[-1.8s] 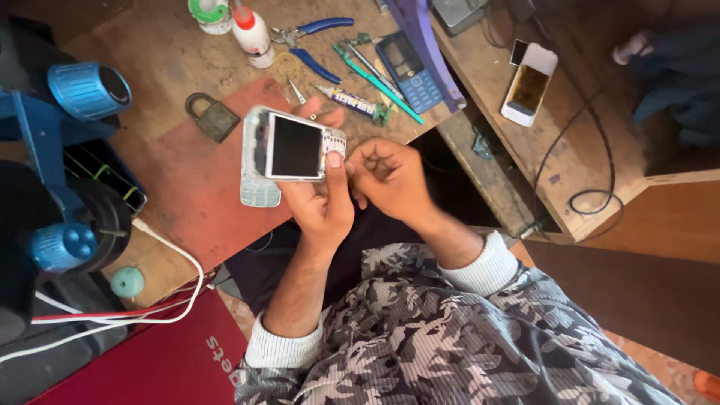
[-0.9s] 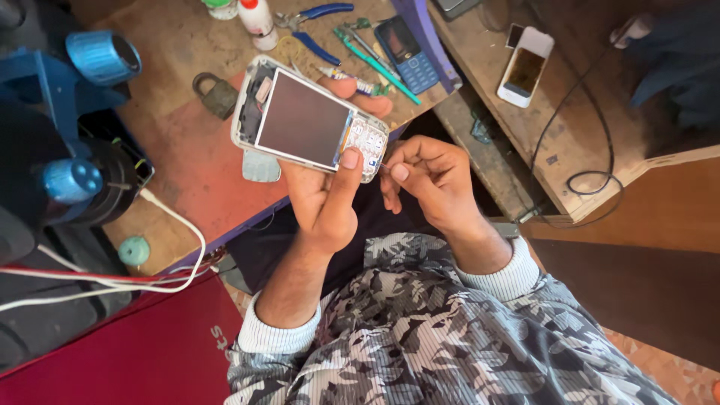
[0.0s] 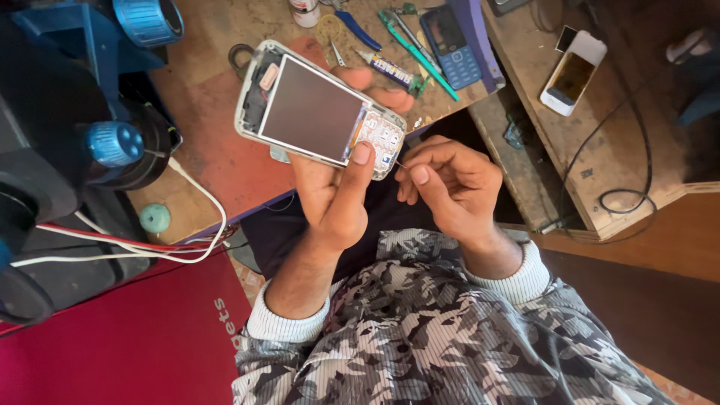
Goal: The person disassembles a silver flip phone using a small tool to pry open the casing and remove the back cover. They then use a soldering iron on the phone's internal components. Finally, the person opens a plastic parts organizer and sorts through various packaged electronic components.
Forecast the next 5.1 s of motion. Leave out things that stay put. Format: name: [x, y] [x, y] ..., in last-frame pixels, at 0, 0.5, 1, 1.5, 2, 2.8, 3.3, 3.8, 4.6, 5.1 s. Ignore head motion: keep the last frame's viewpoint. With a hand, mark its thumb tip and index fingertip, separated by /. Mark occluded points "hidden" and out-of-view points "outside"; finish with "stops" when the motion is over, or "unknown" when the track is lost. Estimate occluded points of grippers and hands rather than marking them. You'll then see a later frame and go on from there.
opened silver keypad phone: [321, 111] [340, 116] [331, 106] [354, 107] [283, 112] [238, 130] [240, 130] [252, 146] [281, 141] [290, 138]
silver phone front cover: [279, 153] [279, 153] [279, 153] [279, 153] [279, 153] [279, 153] [279, 153] [279, 153] [349, 58] [356, 64]
left hand: [366, 143]/[349, 87] [379, 148]/[371, 99] [372, 138]/[361, 91] [389, 140]/[373, 99] [324, 137]/[276, 89] [255, 138]/[222, 113] [225, 142]/[228, 111] [241, 144]/[241, 129] [274, 145]/[260, 124] [285, 144]/[251, 124]
right hand: [417, 167]/[413, 163] [400, 164]/[406, 150] [389, 162]/[397, 140] [393, 150]/[406, 149] [612, 157]/[618, 159] [685, 280]/[697, 278] [668, 246]/[684, 241] [604, 183]/[624, 168] [368, 104]/[344, 81] [410, 79]/[407, 60]

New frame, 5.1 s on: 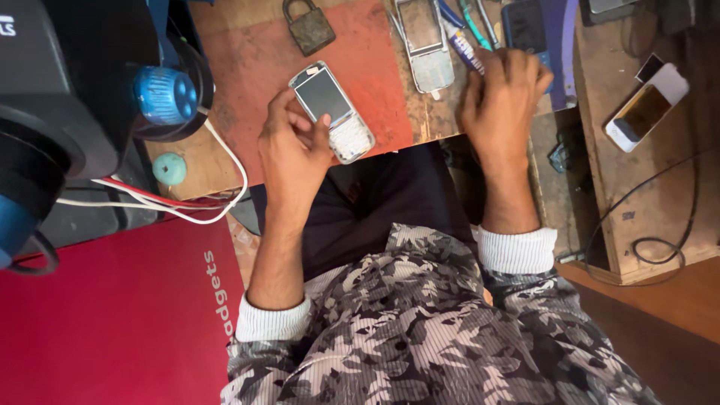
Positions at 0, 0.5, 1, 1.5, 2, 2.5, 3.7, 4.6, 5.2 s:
flux paste syringe with green plunger: [466, 52] [475, 90] [437, 152] [426, 146] [423, 144] [424, 145] [480, 103] [481, 45] [481, 45]
left hand: [326, 117]/[294, 88] [368, 160]/[320, 84] [372, 155]/[326, 99] [371, 150]/[329, 103] stops
right hand: [476, 74]/[480, 52] [476, 105]/[490, 91] [463, 143]/[465, 144] [453, 135]/[454, 136] [448, 134]/[451, 137] [449, 133]/[451, 138] [493, 108]/[498, 106] unknown

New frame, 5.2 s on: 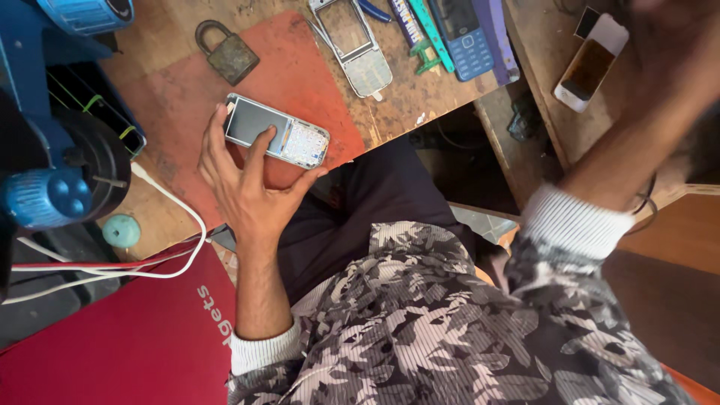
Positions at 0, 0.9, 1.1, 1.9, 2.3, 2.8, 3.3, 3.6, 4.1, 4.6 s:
black soldering iron: hidden [574, 142] [577, 144] [574, 142] [579, 145] [406, 189] [397, 180] stops
right hand: outside [562, 115]/[560, 116] [566, 117]/[563, 119] [561, 117]/[558, 117] [567, 113]/[564, 104] [358, 174]/[356, 161] [351, 167]/[351, 158] stops

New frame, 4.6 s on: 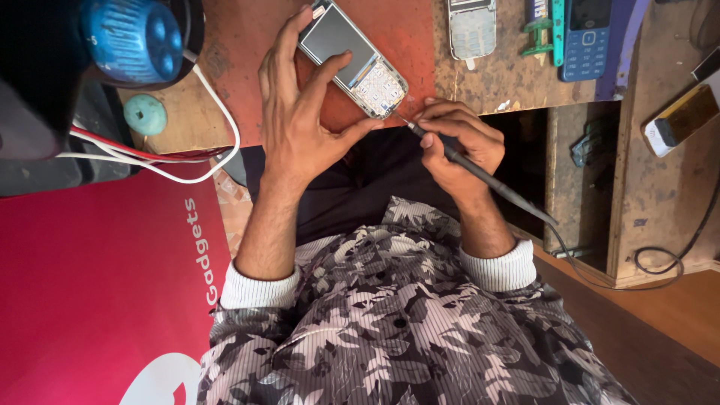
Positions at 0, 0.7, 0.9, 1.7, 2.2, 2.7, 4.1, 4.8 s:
black soldering iron: [470, 166] [470, 168] [471, 168] [470, 169] [469, 169] [468, 169] [568, 181] [617, 181]
right hand: [420, 130]/[422, 119] [421, 130]/[423, 120] [423, 131]/[425, 121] [422, 131]/[424, 121] [422, 132]/[423, 120] [421, 133]/[423, 121] [577, 139]/[576, 130] [636, 146]/[625, 147]

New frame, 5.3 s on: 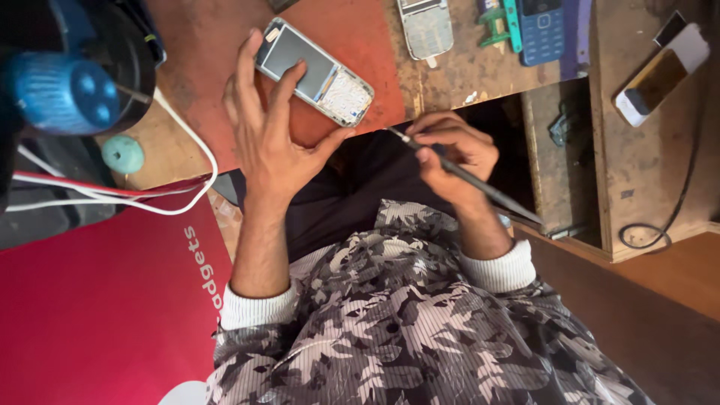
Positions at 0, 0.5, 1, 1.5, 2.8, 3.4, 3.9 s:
black soldering iron: [459, 171] [441, 163] stops
right hand: [418, 147]/[421, 134] [395, 136]/[396, 127] stops

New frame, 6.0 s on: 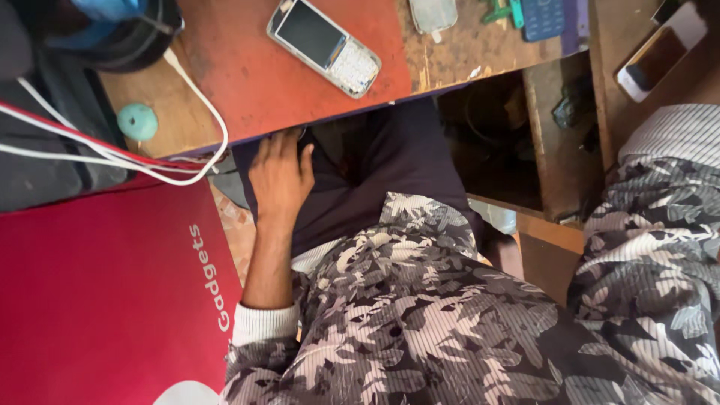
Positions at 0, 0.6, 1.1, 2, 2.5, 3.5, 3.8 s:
wooden desk drawer: [326, 119] [331, 124] [292, 205] [304, 208] stops
clear plastic parts organizer: hidden hidden [364, 138] [366, 138] [357, 158] [367, 145] [367, 142]
left hand: [308, 147]/[299, 131] [308, 151]/[301, 165] [337, 254]/[324, 264] [280, 169]/[259, 160] [237, 202]/[235, 180] [224, 192]/[226, 171] [230, 191]/[227, 169]

